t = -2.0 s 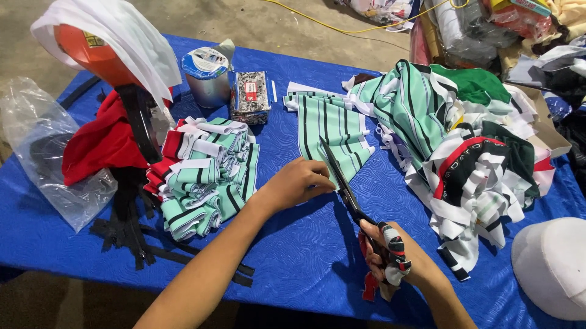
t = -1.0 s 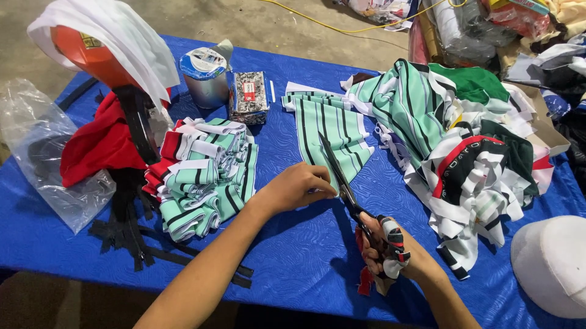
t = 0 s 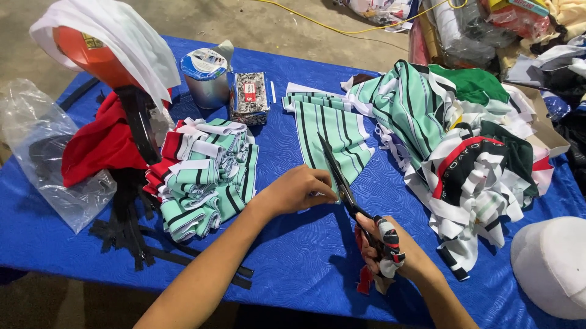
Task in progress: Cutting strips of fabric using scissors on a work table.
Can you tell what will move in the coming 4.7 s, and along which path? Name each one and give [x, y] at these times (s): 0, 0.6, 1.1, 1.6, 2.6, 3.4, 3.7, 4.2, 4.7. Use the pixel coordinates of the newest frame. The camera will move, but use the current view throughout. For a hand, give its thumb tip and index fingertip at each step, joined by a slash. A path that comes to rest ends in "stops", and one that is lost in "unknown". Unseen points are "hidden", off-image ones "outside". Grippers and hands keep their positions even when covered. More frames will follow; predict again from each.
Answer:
left hand: [333, 202]/[336, 202] [317, 164]/[298, 154] [317, 160]/[307, 154] [320, 166]/[313, 148] [320, 169]/[320, 165] stops
right hand: [354, 215]/[368, 245] [360, 214]/[366, 243] [360, 215]/[368, 246] [360, 219]/[367, 254] [358, 221]/[363, 251] [352, 217]/[359, 247] [350, 217]/[359, 250] [351, 211]/[355, 243] [345, 212]/[354, 244]

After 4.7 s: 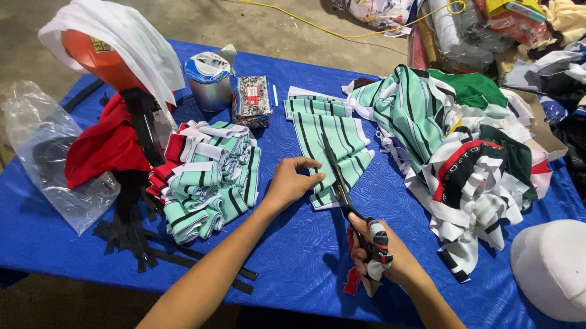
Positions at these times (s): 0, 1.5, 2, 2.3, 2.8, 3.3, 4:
large black scissors with cloth-wrapped handles: [347, 208] [348, 201] [353, 200] [358, 200] [361, 202] stops
left hand: [324, 175]/[322, 168] [326, 180]/[322, 165] [322, 157]/[315, 156] [323, 154]/[317, 148] [322, 163]/[327, 161] [330, 158]/[321, 162] [330, 160]/[327, 152]
right hand: [348, 214]/[356, 246] [348, 208]/[362, 237] [357, 206]/[367, 235] [365, 205]/[370, 235] [369, 211]/[376, 238] stops

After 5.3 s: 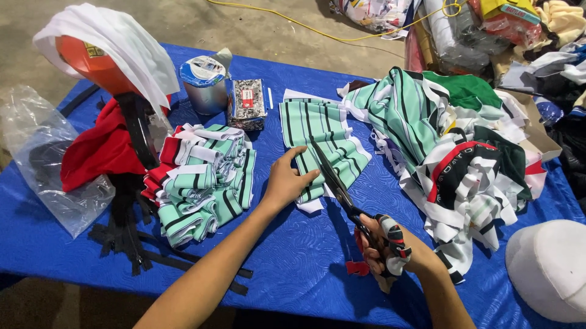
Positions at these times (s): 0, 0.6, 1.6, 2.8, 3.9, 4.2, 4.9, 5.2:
large black scissors with cloth-wrapped handles: [351, 209] [346, 208] [344, 209] [342, 204] [339, 196] [338, 196] [337, 194] [337, 191]
left hand: [317, 171]/[307, 148] [320, 175]/[302, 143] [321, 175]/[301, 143] [322, 179]/[301, 144] stops
right hand: [360, 216]/[369, 248] [355, 217]/[363, 247] [352, 216]/[355, 244] [353, 210]/[353, 238] [342, 199]/[347, 229] [343, 197]/[345, 228] [343, 193]/[340, 225] [347, 190]/[342, 222]

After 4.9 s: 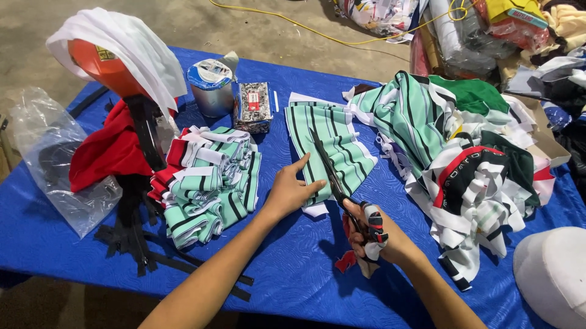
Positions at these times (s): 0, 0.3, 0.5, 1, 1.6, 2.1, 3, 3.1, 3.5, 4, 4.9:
large black scissors with cloth-wrapped handles: [342, 197] [342, 195] [342, 194] [347, 192] [376, 192] [380, 183] [360, 210] [362, 208] [359, 208] [353, 205] [351, 206]
left hand: [325, 186]/[310, 154] [326, 186]/[312, 153] [324, 186]/[311, 153] [315, 180]/[307, 156] [285, 159]/[292, 148] [346, 205]/[351, 186] [296, 146]/[296, 144] [298, 146]/[298, 145] [305, 160]/[307, 157] [310, 166]/[314, 163] [316, 166]/[318, 163]
right hand: [348, 197]/[344, 229] [352, 194]/[347, 226] [352, 192]/[346, 225] [360, 195]/[351, 228] [411, 196]/[395, 228] [416, 187]/[394, 219] [388, 211]/[379, 253] [385, 212]/[377, 253] [382, 214]/[375, 253] [370, 212]/[364, 248] [352, 217]/[355, 250]

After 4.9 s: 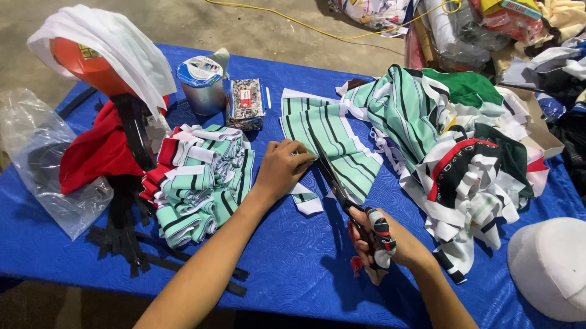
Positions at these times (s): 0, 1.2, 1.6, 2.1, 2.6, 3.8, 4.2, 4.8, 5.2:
large black scissors with cloth-wrapped handles: [345, 201] [343, 203] [343, 202] [342, 199] [341, 197] [340, 193] stops
right hand: [347, 212]/[350, 245] [341, 214]/[361, 245] [349, 207]/[356, 236] [343, 209]/[358, 239] [345, 202]/[344, 237] [342, 202]/[345, 238] [338, 200]/[344, 238] [338, 196]/[343, 232] [341, 196]/[340, 231]

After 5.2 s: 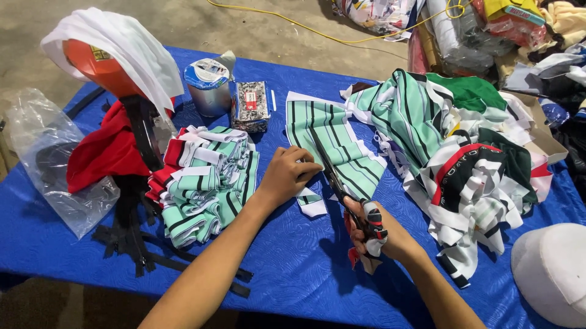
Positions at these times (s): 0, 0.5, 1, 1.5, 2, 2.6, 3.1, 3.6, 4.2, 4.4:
large black scissors with cloth-wrapped handles: [342, 193] [342, 193] [342, 190] [342, 191] [343, 192] [348, 195] [368, 195] [380, 173] [365, 191] [358, 200]
left hand: [318, 169]/[318, 170] [318, 173]/[320, 172] [319, 178]/[321, 179] [317, 180]/[319, 179] [317, 183]/[320, 180] [307, 175]/[309, 173] [305, 179]/[305, 175] [347, 202]/[347, 184] [306, 170]/[303, 156] [301, 160]/[299, 156]
right hand: [345, 199]/[344, 234] [345, 198]/[343, 232] [347, 207]/[340, 231] [350, 206]/[348, 231] [349, 202]/[353, 232] [357, 205]/[366, 234] [408, 205]/[397, 234] [413, 188]/[390, 213] [393, 193]/[377, 226] [394, 210]/[373, 237]

